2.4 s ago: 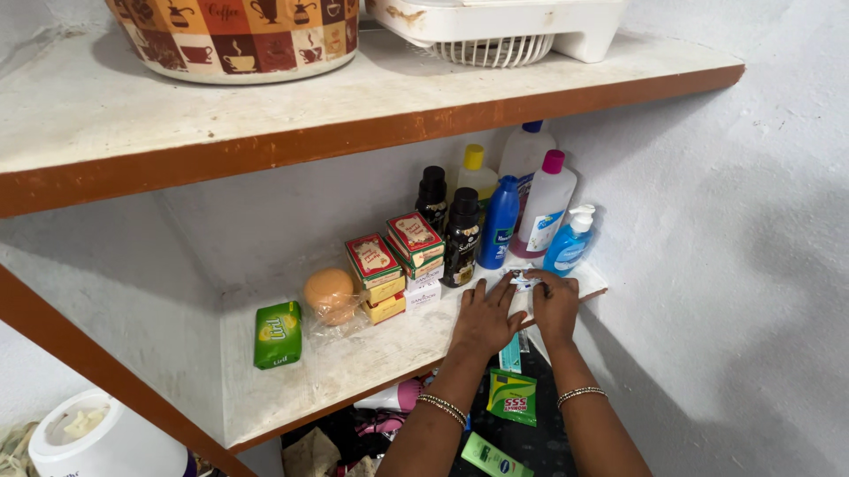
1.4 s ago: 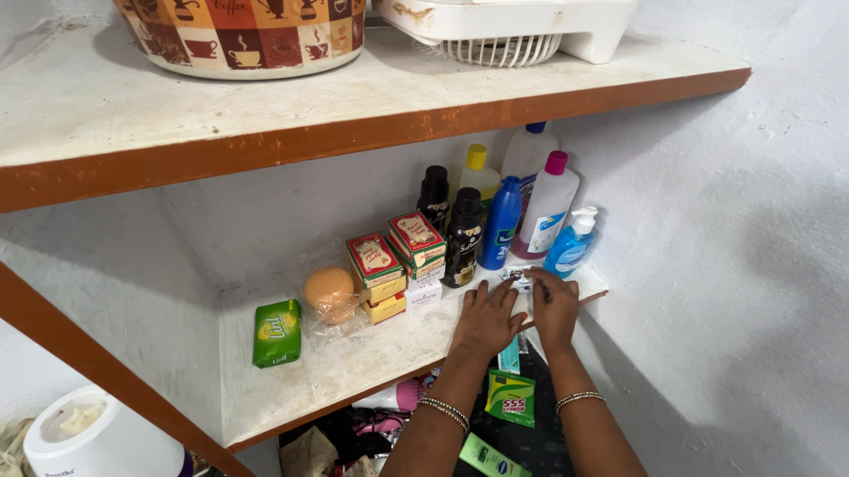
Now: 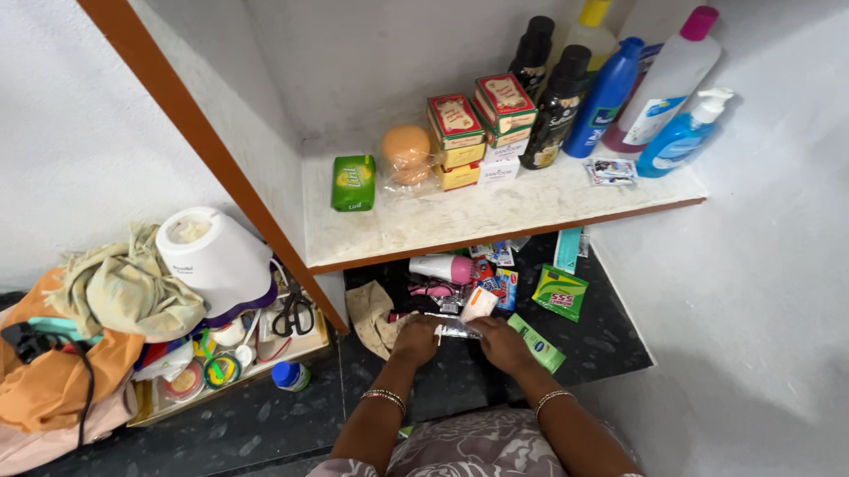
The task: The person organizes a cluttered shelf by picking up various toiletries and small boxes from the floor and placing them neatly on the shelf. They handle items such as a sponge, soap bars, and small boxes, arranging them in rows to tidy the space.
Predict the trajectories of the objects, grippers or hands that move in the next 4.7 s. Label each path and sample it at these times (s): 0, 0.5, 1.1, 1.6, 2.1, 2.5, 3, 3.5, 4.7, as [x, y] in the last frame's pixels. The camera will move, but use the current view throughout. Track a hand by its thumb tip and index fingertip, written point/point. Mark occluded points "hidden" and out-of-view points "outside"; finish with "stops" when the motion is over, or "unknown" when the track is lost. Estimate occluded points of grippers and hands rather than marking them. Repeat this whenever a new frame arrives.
long blue sachet: [454, 327] [446, 324] [440, 324] [460, 323] [534, 310] [578, 221] [556, 191] stops
left hand: [437, 336]/[445, 321] [428, 350]/[429, 326] [428, 350]/[429, 329] [456, 327]/[458, 317] [517, 308]/[519, 304] [532, 227]/[549, 219] [526, 209]/[535, 197] [521, 209]/[524, 203] [446, 348]/[448, 330]
right hand: [483, 340]/[468, 324] [474, 356]/[460, 330] [459, 344]/[458, 319] [473, 330]/[476, 327] [544, 311]/[543, 307] [616, 230]/[609, 224] [588, 213]/[575, 188] [576, 219]/[566, 200] [461, 343]/[454, 316]

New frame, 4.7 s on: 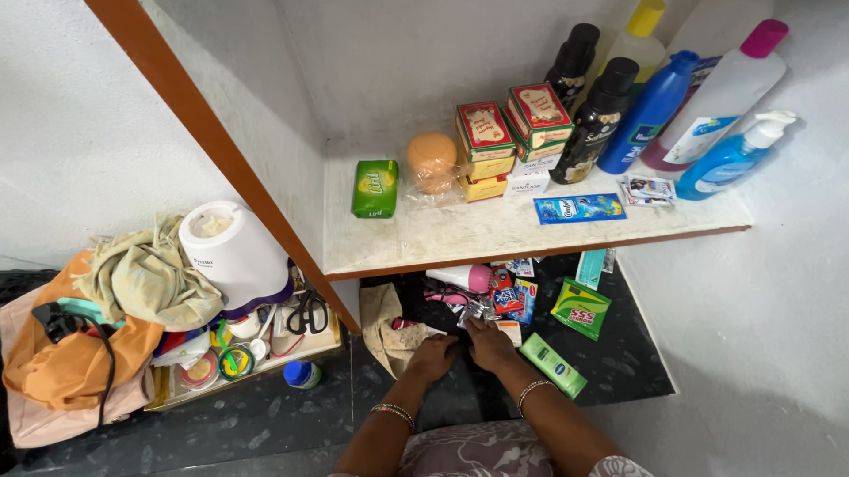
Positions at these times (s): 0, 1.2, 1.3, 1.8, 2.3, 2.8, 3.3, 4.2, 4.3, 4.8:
green, white and black sachet: [474, 314] [487, 303] [490, 305] [549, 283] [587, 217] [586, 190] [590, 186] stops
left hand: [455, 353]/[458, 335] [486, 320]/[479, 316] [492, 320]/[488, 317] [541, 291]/[538, 286] [575, 214]/[577, 210] [563, 214]/[573, 189] [566, 210]/[573, 190] [574, 217]/[579, 198] [573, 218]/[579, 200] [573, 218]/[584, 190]
right hand: [471, 349]/[465, 320] [492, 325]/[498, 295] [495, 316]/[500, 297] [570, 275]/[555, 276] [594, 223]/[592, 210] [614, 202]/[604, 192] [618, 206]/[605, 190] [604, 217]/[605, 195] [604, 217]/[604, 196] [601, 222]/[613, 187]

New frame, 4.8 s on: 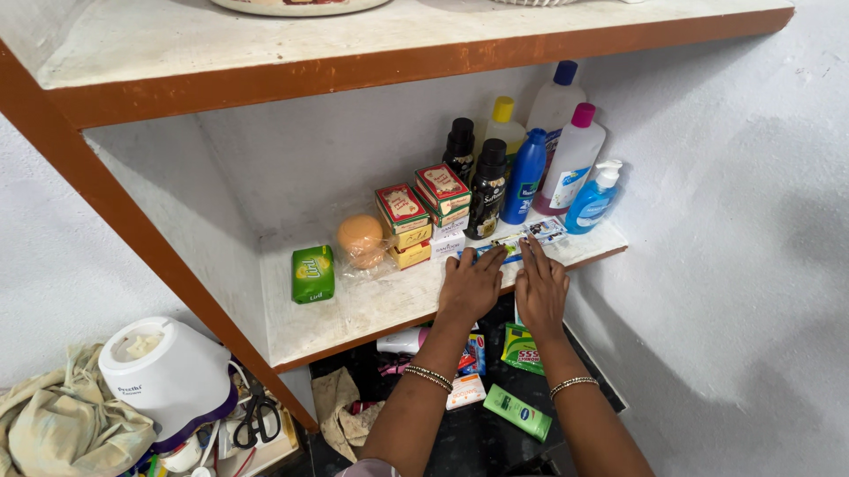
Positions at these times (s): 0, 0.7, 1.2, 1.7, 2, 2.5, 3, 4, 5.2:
white sachet with silver back: hidden hidden hidden [449, 370] [449, 370] [435, 408] [439, 414] [479, 377] [517, 242]
white and orange soap bar: [466, 391] [466, 391] [466, 391] [466, 391] [491, 368] [485, 376] stops
left hand: [500, 274]/[503, 249] [502, 275]/[503, 250] [452, 371]/[469, 337] [422, 413]/[424, 392] [427, 413]/[429, 391] [436, 408]/[431, 388] [437, 412]/[427, 394] [473, 371]/[464, 375] [489, 271]/[491, 239]
right hand: [523, 273]/[524, 242] [518, 270]/[520, 244] [504, 361]/[501, 339] [459, 416]/[443, 399] [476, 400]/[463, 388] [439, 405]/[438, 389] [449, 418]/[450, 408] [489, 374]/[486, 365] [533, 236]/[536, 232]

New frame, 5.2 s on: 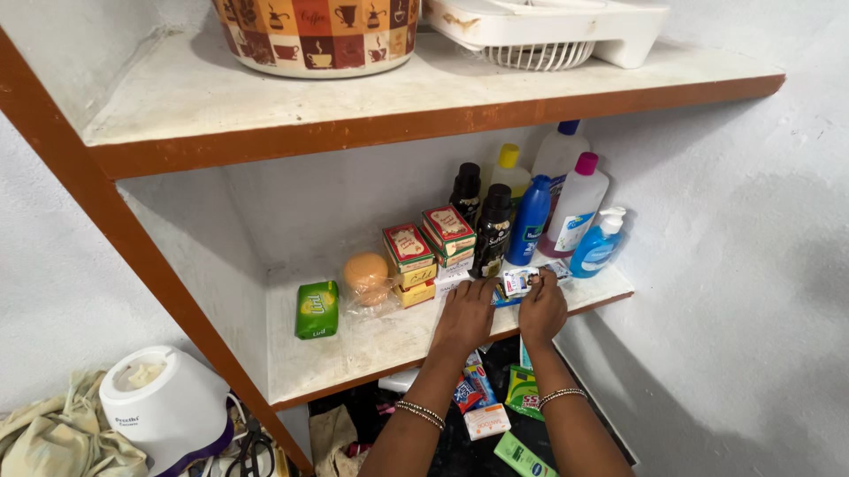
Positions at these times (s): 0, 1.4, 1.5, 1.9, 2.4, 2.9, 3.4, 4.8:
left hand: [491, 310]/[494, 278] [487, 309]/[500, 291] [487, 308]/[499, 290] [487, 312]/[507, 294] [489, 310]/[509, 292] [507, 338]/[516, 325] [438, 452]/[449, 424] [412, 475]/[415, 445]
right hand: [536, 277]/[539, 272] [537, 279]/[538, 269] [536, 280]/[538, 269] [530, 279]/[535, 270] [524, 279]/[521, 277] [519, 334]/[528, 313] [493, 421]/[487, 398] [429, 451]/[409, 422]

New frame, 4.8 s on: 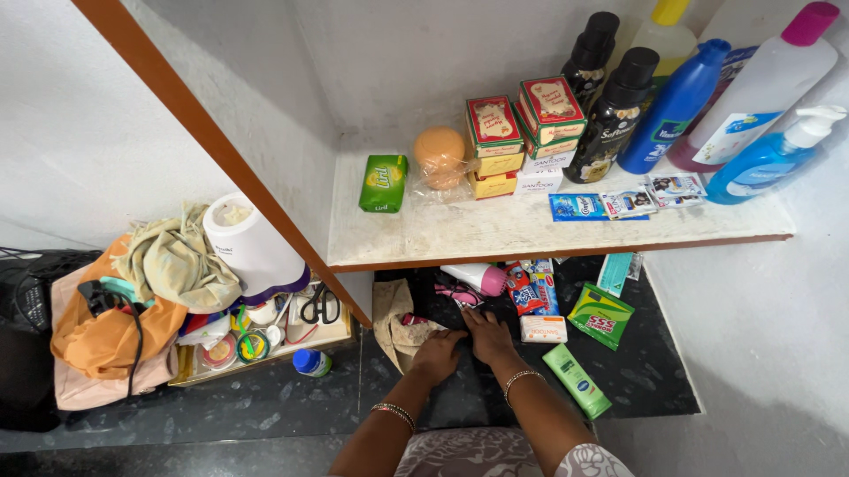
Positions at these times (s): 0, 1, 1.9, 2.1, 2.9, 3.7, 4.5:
white sachet with red lettering: hidden [500, 335] [629, 258] [622, 226] [636, 187] [627, 193] [621, 196]
left hand: [455, 355]/[464, 332] [503, 341]/[501, 329] [623, 261]/[620, 248] [621, 217]/[614, 206] [610, 227]/[611, 182] [608, 212]/[607, 180] [607, 216]/[606, 175]
right hand: [477, 339]/[464, 309] [496, 343]/[491, 327] [623, 268]/[631, 264] [618, 237]/[636, 229] [658, 182]/[662, 182] [655, 183]/[657, 178] [644, 190]/[645, 183]

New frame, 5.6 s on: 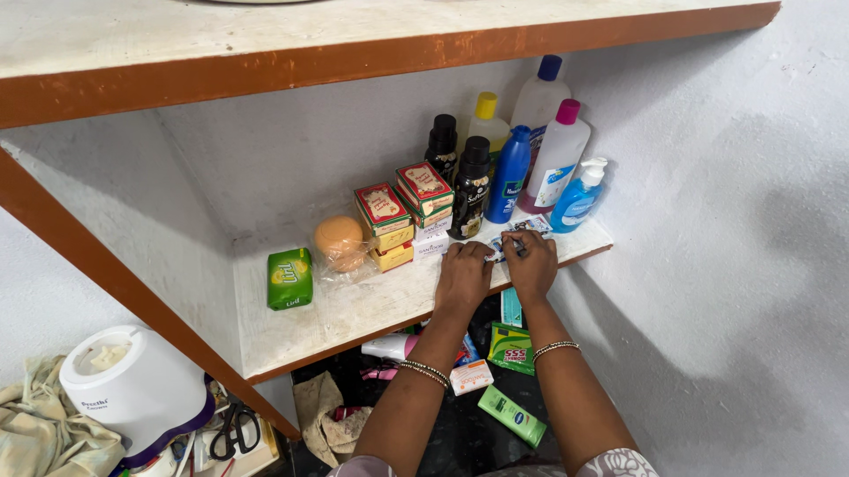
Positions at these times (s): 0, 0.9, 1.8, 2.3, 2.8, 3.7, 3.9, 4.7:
small white and dark sachet: hidden hidden hidden hidden hidden [473, 350] [476, 352] [510, 333]
red and blue detergent packet: [451, 349] [451, 349] [451, 349] [451, 349] [437, 347] [433, 351] [437, 352] [440, 350]
left hand: [489, 264]/[490, 253] [492, 264]/[491, 245] [423, 397]/[426, 367] [436, 403]/[442, 375] [436, 380]/[436, 350] [459, 393]/[456, 362] [470, 394]/[469, 363] [510, 338]/[502, 335]
right hand: [507, 241]/[506, 236] [520, 253]/[525, 237] [472, 368]/[472, 370] [447, 366]/[452, 333] [442, 343]/[436, 320] [474, 356]/[478, 328] [481, 363]/[485, 341] [515, 341]/[516, 333]

